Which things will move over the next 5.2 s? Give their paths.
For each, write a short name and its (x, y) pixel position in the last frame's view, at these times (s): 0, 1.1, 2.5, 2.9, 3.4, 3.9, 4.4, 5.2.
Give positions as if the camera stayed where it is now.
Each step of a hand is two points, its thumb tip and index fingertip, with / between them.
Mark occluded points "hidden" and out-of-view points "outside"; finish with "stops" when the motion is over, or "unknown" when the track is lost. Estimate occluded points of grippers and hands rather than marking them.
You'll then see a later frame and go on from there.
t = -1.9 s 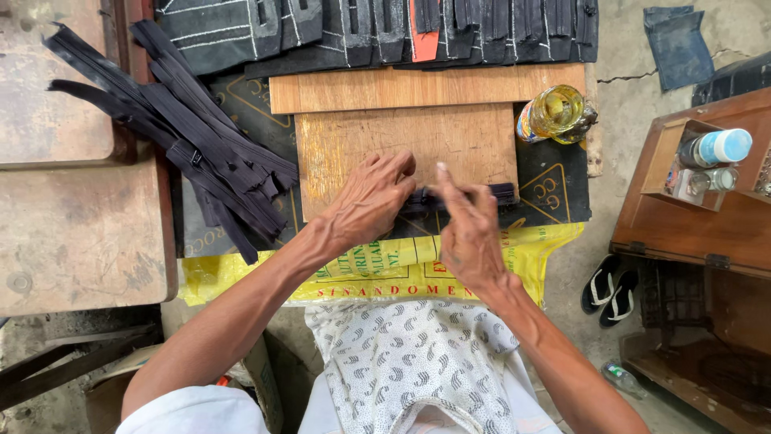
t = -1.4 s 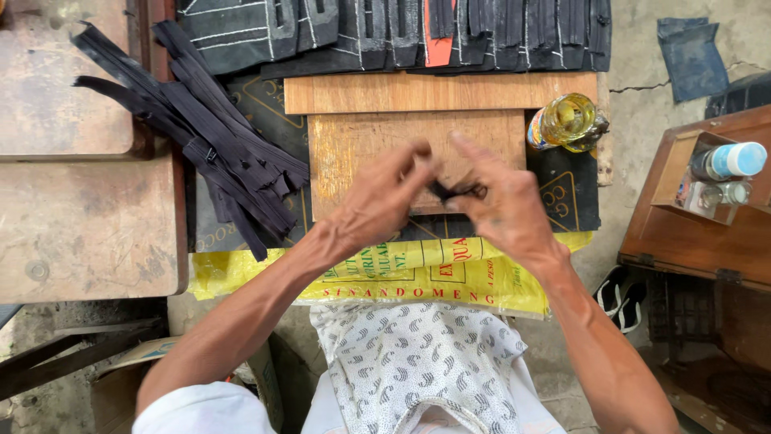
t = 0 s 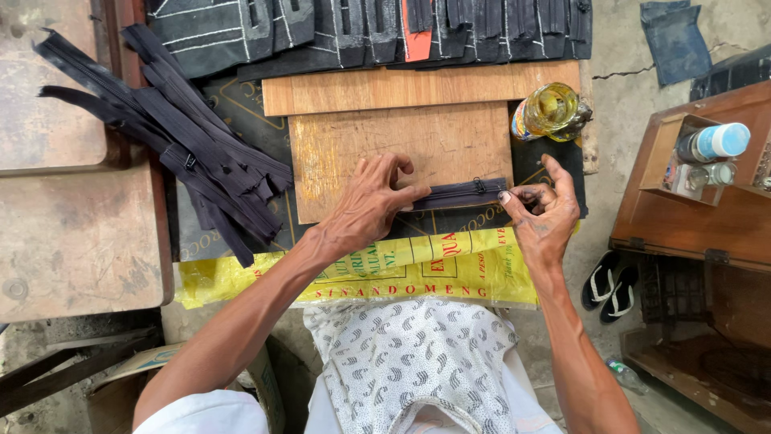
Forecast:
left hand: (402, 209)/(428, 192) (390, 211)/(444, 213) (389, 210)/(442, 213) (386, 213)/(442, 212) (384, 209)/(440, 210) (405, 207)/(429, 154) (393, 205)/(423, 154) (372, 157)/(366, 110)
right hand: (503, 194)/(542, 157) (511, 205)/(552, 172) (581, 151)/(552, 119) (583, 134)/(551, 110) (587, 168)/(566, 167) (483, 263)/(510, 203) (472, 271)/(492, 203) (442, 277)/(435, 208)

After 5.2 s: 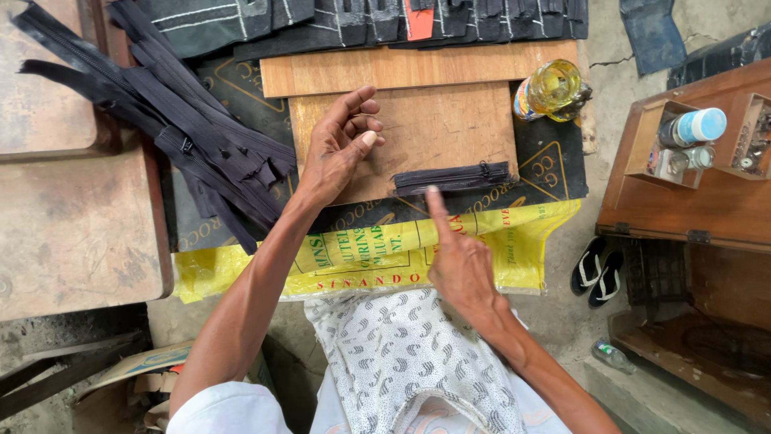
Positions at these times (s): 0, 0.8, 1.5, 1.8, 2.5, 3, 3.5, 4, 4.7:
left hand: (377, 135)/(370, 87) (382, 140)/(380, 96) (382, 142)/(378, 100) (388, 154)/(383, 100) (396, 178)/(411, 124) stops
right hand: (446, 258)/(440, 188) (431, 259)/(409, 194) (426, 253)/(403, 193) (424, 252)/(406, 188) (497, 243)/(505, 179) (508, 242)/(516, 174) (524, 239)/(516, 172) (521, 242)/(502, 184) (610, 85)/(587, 110)

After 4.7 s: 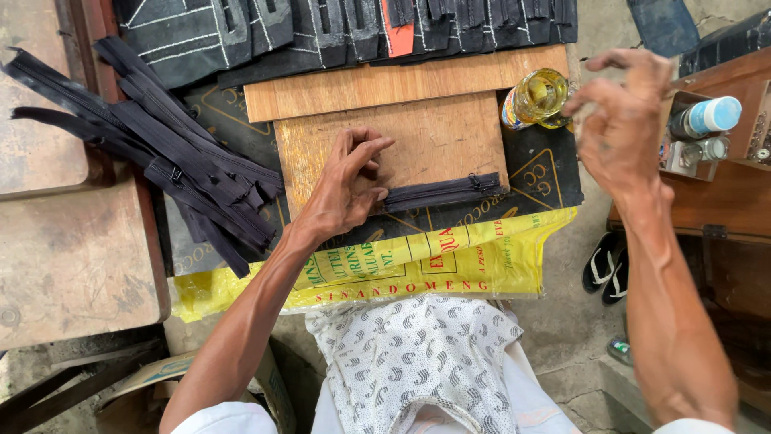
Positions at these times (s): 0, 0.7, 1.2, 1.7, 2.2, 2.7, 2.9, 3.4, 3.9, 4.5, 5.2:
short dark navy zipper: (442, 193) (443, 192) (442, 193) (442, 193) (443, 194) (442, 193) (440, 194) (433, 197) (434, 192) (359, 29) outside
left hand: (381, 195)/(392, 143) (376, 186)/(393, 141) (372, 172)/(383, 132) (372, 174)/(382, 136) (378, 189)/(390, 139) (372, 188)/(389, 145) (374, 189)/(389, 146) (375, 192)/(394, 146) (372, 188)/(393, 143) (344, 126)/(332, 65) (338, 50)/outside
right hand: (595, 89)/(574, 115) (460, 261)/(489, 194) (426, 277)/(424, 201) (418, 279)/(397, 209) (415, 265)/(394, 201) (473, 225)/(481, 170) (486, 191)/(515, 137) (484, 195)/(515, 139) (483, 186)/(517, 144) outside outside

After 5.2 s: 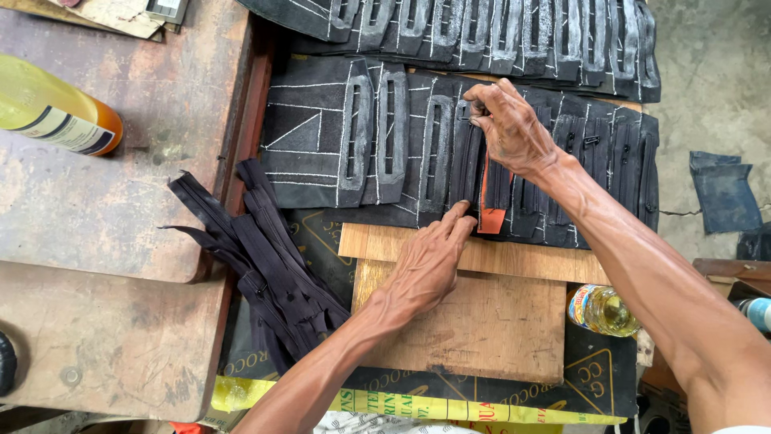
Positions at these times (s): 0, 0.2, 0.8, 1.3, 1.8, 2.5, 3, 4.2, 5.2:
short dark navy zipper: (466, 166) (467, 165) (469, 187) (471, 205) stops
short dark navy zipper: hidden hidden hidden (310, 332) (441, 351) (548, 376) (549, 383) (519, 383) (526, 387)
left hand: (438, 254)/(468, 221) (454, 247)/(470, 222) (384, 318)/(403, 290) (260, 342)/(258, 318) (446, 347)/(440, 359) (559, 376)/(539, 381) (545, 384)/(531, 381) (472, 381)/(473, 358) (472, 379)/(473, 357)
right hand: (476, 117)/(469, 97) (482, 109)/(470, 93) (435, 177)/(427, 168) (352, 321)/(348, 277) (517, 343)/(552, 300) (599, 417)/(639, 399) (587, 422)/(608, 391) (511, 387)/(589, 373) (517, 415)/(514, 389)

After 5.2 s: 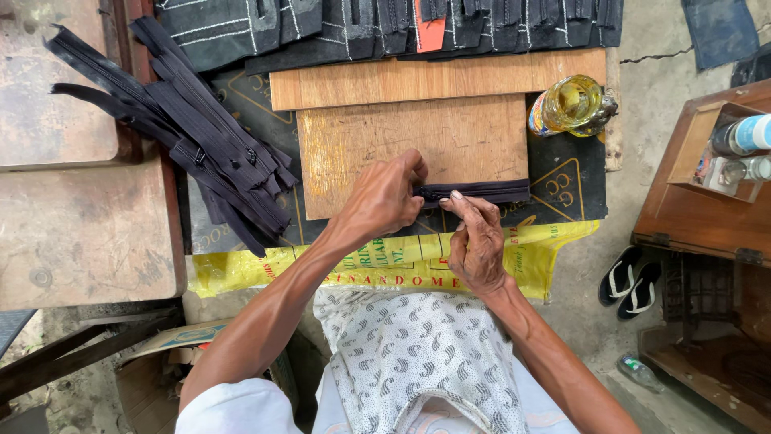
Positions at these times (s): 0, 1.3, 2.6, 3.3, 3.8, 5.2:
left hand: (417, 199)/(416, 178) (426, 184)/(414, 148) (415, 190)/(430, 111) (415, 185)/(430, 110) (418, 188)/(430, 111) (412, 186)/(428, 112)
right hand: (466, 225)/(455, 192) (445, 237)/(426, 205) (612, 130)/(591, 100) (619, 250)/(608, 194) (493, 263)/(520, 195) (441, 270)/(422, 205)

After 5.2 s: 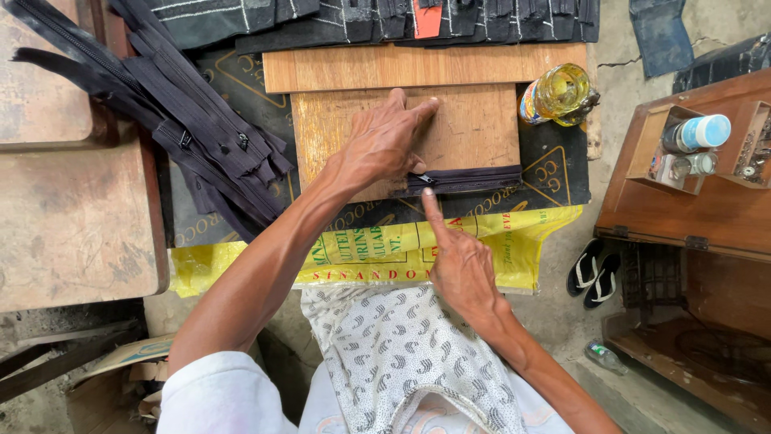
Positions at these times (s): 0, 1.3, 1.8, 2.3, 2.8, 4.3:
right hand: (445, 255)/(429, 190) (438, 253)/(421, 189) (432, 246)/(423, 180) (434, 253)/(425, 183) (438, 247)/(423, 181) (534, 199)/(521, 173)

